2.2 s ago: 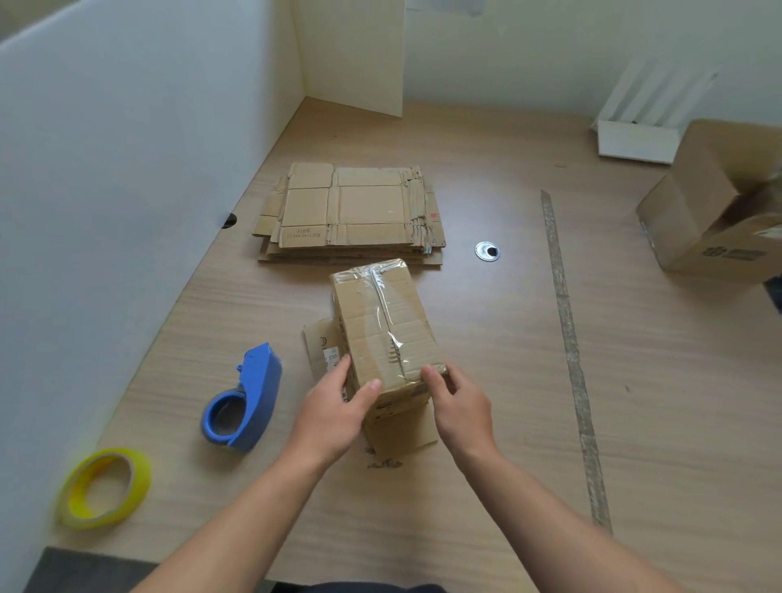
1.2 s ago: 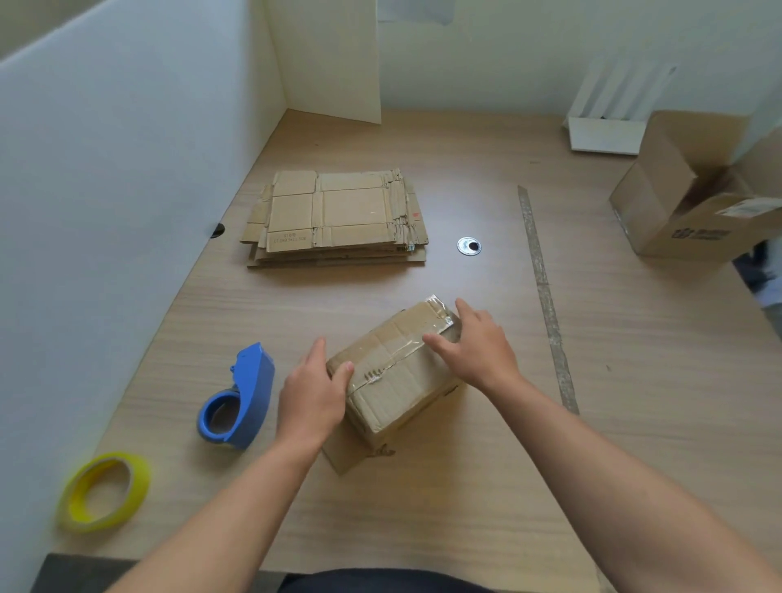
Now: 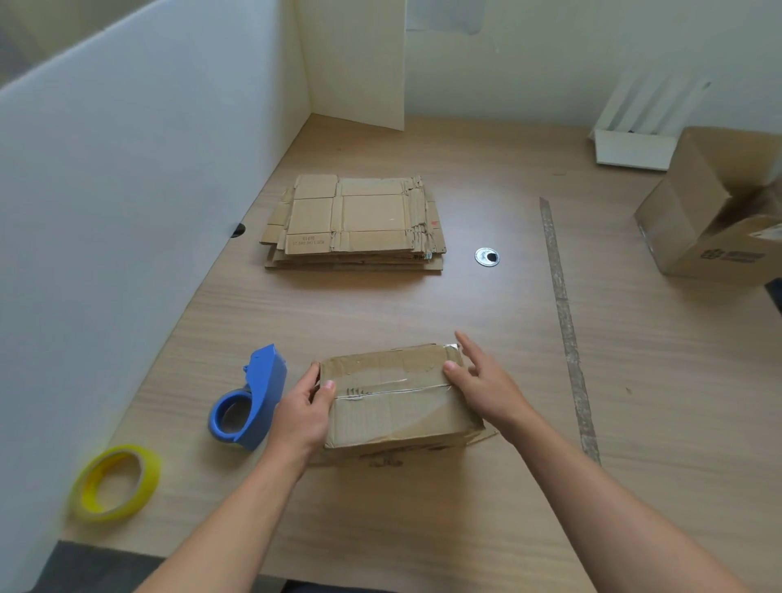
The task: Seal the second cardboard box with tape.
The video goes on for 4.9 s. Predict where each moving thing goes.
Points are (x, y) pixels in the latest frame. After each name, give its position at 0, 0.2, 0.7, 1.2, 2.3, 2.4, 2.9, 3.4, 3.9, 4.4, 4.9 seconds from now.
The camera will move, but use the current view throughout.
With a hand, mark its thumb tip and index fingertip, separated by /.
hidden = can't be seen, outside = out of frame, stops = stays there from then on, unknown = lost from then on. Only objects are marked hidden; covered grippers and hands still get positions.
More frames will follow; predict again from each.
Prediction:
brown cardboard box with black oval logo: (398, 400) (397, 400) (391, 394) (396, 389) (425, 346) (430, 346) (424, 359) (423, 333) (418, 355) (420, 348) (420, 343)
left hand: (330, 380)/(314, 360) (329, 377)/(315, 354) (339, 388)/(317, 357) (338, 378)/(321, 356) (357, 316)/(340, 293) (360, 317)/(345, 298) (364, 308)/(342, 290) (342, 300)/(363, 300) (383, 333)/(367, 325) (346, 331)/(354, 317) (358, 320)/(347, 291)
right hand: (447, 363)/(451, 335) (448, 359)/(439, 346) (456, 348)/(457, 336) (455, 419)/(472, 379) (503, 330)/(508, 316) (509, 320)/(514, 306) (481, 317)/(505, 296) (495, 330)/(496, 309) (454, 340)/(466, 333) (480, 335)/(473, 320) (491, 328)/(478, 328)

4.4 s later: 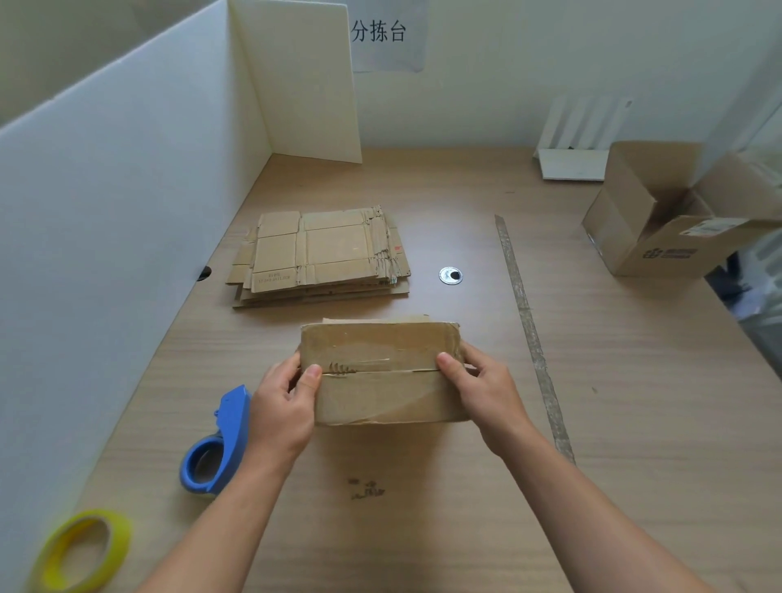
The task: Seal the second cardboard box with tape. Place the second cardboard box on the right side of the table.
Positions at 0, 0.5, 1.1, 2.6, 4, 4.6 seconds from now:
brown cardboard box with black oval logo: (385, 373) (384, 368) (386, 386) (380, 404) (384, 395) (389, 373)
left hand: (311, 364)/(318, 350) (317, 353)/(308, 325) (326, 398)/(316, 364) (347, 459)/(340, 421) (312, 405)/(310, 401) (343, 458)/(319, 374)
right hand: (441, 353)/(434, 340) (451, 345)/(441, 346) (483, 342)/(451, 353) (408, 363)/(405, 327) (490, 367)/(472, 373) (483, 312)/(451, 314)

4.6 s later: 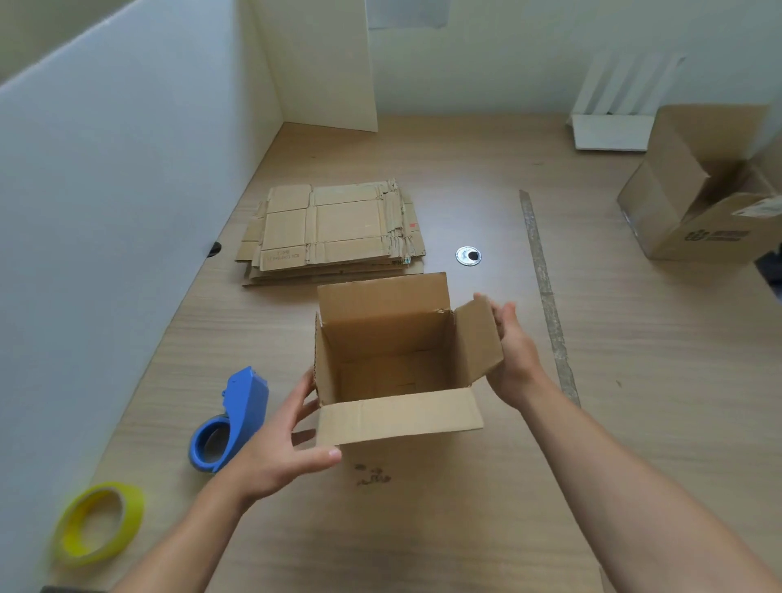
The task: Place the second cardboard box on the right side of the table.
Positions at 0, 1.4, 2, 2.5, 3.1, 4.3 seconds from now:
brown cardboard box with black oval logo: (397, 363) (390, 370) (463, 346) (575, 336) (568, 233) (568, 201)
left hand: (346, 453)/(324, 363) (324, 362)/(328, 345) (379, 329)/(376, 286) (443, 314)/(445, 279) (517, 231)/(515, 201) (516, 217)/(507, 200)
right hand: (502, 300)/(466, 301) (410, 399)/(459, 348) (499, 376)/(558, 348) (616, 369)/(694, 349) (630, 239)/(656, 213) (593, 219)/(635, 189)

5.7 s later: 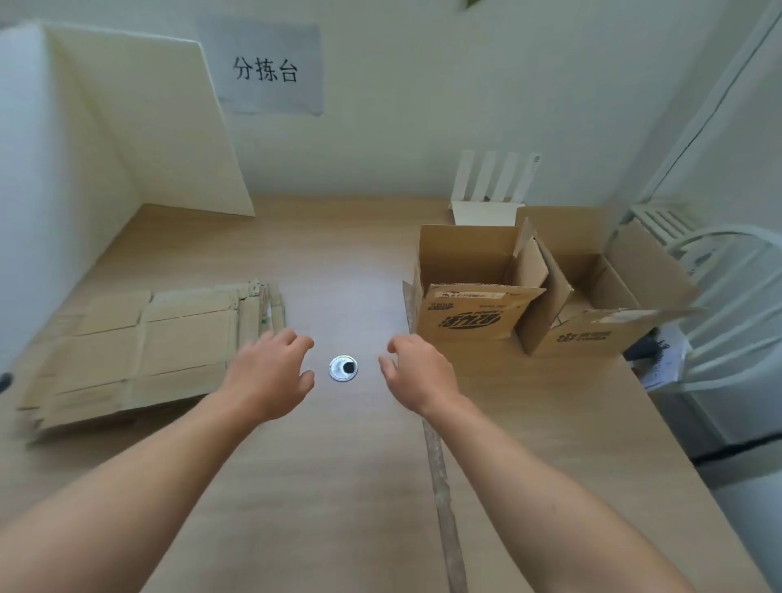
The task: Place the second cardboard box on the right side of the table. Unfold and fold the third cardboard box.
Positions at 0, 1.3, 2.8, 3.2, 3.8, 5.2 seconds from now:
small plain cardboard box with white label: (153, 348) (163, 356) outside outside outside outside
left hand: (312, 363)/(310, 338) (84, 375)/(64, 362) outside outside outside outside
right hand: (385, 351)/(390, 347) (197, 345)/(230, 329) outside/(197, 584) outside outside outside

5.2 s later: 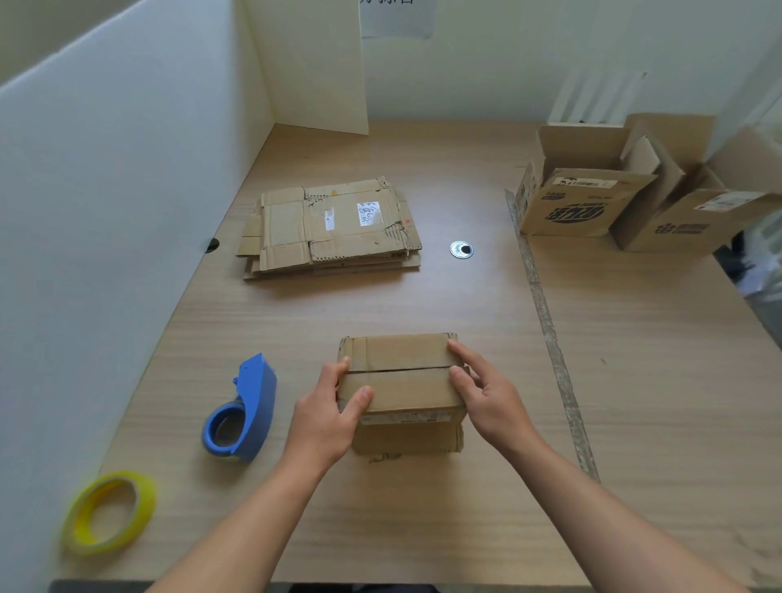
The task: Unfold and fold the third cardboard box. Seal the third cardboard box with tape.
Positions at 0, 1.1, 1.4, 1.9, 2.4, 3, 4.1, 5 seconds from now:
small plain cardboard box with white label: (402, 390) (359, 422) (352, 423) (351, 423) (350, 423) (360, 433) (375, 428) (375, 428)
blue tape dispenser: (243, 411) (243, 411) (239, 390) (232, 401) (240, 376) (306, 398) (340, 401) (347, 408)
left hand: (368, 387)/(350, 358) (322, 419)/(313, 401) (267, 410)/(249, 372) (260, 421)/(245, 375) (260, 392)/(251, 350) (300, 434)/(329, 406) (319, 438)/(350, 405) (322, 435)/(353, 400)
right hand: (452, 370)/(447, 341) (353, 426)/(354, 394) (352, 415)/(351, 394) (352, 417)/(351, 395) (351, 414)/(351, 392) (375, 394)/(368, 357) (454, 393)/(446, 404) (425, 400)/(426, 418)

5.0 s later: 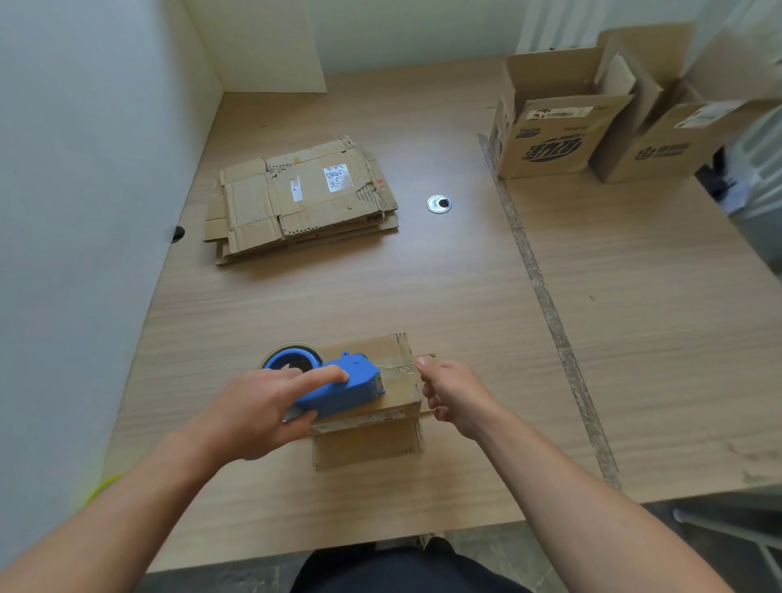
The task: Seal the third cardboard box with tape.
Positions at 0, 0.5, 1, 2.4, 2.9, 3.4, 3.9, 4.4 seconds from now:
small plain cardboard box with white label: (370, 396) (371, 395) (361, 397) (341, 395) (329, 395) (327, 397) (333, 392) (332, 392)
blue tape dispenser: (326, 380) (327, 378) (326, 374) (158, 415) (170, 414) (196, 415) (227, 419) (237, 414)
left hand: (314, 410)/(341, 371) (316, 410)/(343, 368) (303, 388)/(344, 339) (157, 408)/(208, 370) (180, 408)/(212, 377) (197, 411)/(240, 378) (244, 398)/(262, 379) (256, 387)/(271, 365)
right hand: (417, 361)/(420, 378) (409, 354)/(412, 370) (406, 353)/(406, 364) (408, 353)/(406, 377) (397, 352)/(396, 382) (396, 353)/(394, 378) (309, 400)/(316, 360) (310, 400)/(318, 358)

